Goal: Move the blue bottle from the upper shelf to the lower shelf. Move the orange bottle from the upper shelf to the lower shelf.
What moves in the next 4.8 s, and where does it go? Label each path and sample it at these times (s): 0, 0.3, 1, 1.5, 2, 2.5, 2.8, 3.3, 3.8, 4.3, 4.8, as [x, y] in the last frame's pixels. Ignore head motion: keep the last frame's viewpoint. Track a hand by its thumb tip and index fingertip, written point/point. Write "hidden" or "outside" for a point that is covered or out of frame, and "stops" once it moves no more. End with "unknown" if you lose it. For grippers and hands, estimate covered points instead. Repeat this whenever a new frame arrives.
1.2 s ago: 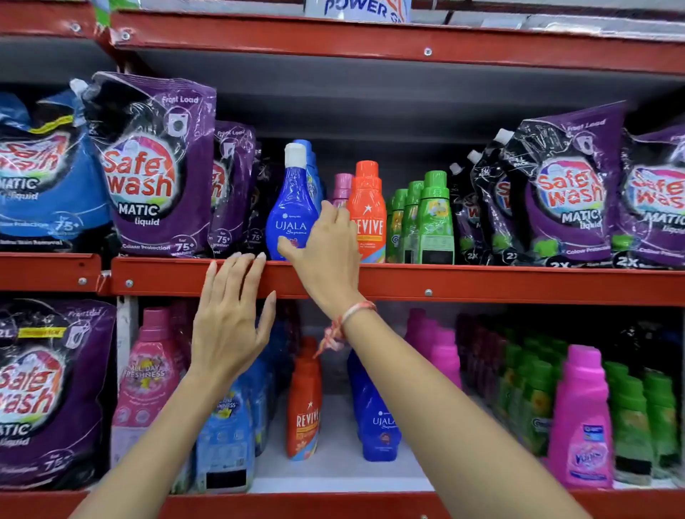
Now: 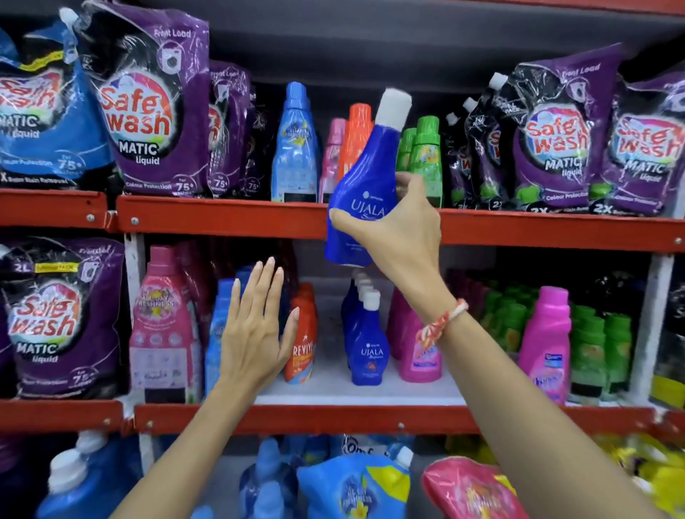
dark blue Ujala bottle: [365, 193] [376, 300] [379, 362] stops
orange Revive bottle: [355, 144] [355, 144] [355, 144] [355, 144] [355, 144] [358, 160] [384, 142] [382, 247] [317, 347] [306, 361] [306, 363]
left hand: [293, 308]/[276, 270] [302, 379]/[289, 343] [306, 409]/[283, 386] [312, 410]/[275, 399] [310, 405]/[275, 416] [307, 398]/[278, 413] [308, 400]/[278, 412] [309, 403]/[279, 412] [306, 399]/[274, 413] [306, 398]/[275, 410] [308, 404]/[274, 416]
right hand: [332, 212]/[387, 177] [348, 320]/[392, 280] [358, 387]/[389, 345] [363, 386]/[385, 343] [373, 221]/[377, 212] [344, 178]/[361, 185] [358, 151]/[377, 164] [361, 265]/[380, 258] [302, 363]/[327, 350] [293, 375]/[323, 365] [344, 389]/[348, 377]

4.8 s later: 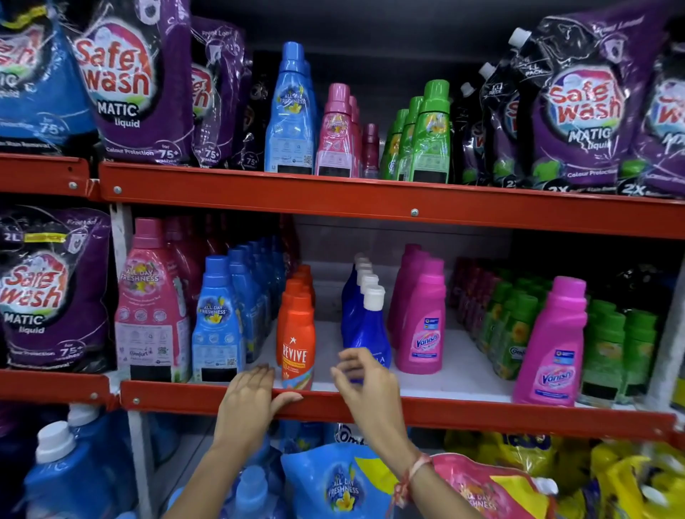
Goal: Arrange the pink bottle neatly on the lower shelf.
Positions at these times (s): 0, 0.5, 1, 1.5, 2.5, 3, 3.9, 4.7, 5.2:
pink Vanish bottle: [553, 345] [553, 345] [565, 340] [457, 331] [438, 333] stops
left hand: [296, 386]/[263, 396] [299, 387]/[264, 393] [298, 388]/[263, 392] [297, 386]/[262, 392] [310, 397]/[283, 346] [297, 405]/[281, 344] [361, 353]/[370, 349] [349, 330]/[356, 344] [421, 340]/[417, 350]
right hand: [332, 372]/[337, 360] [512, 376]/[559, 366] [515, 357]/[571, 360] [423, 345]/[462, 338] [311, 350]/[308, 342] [309, 343]/[299, 362] [383, 344]/[380, 348] [397, 340]/[384, 359] [465, 347]/[454, 350]

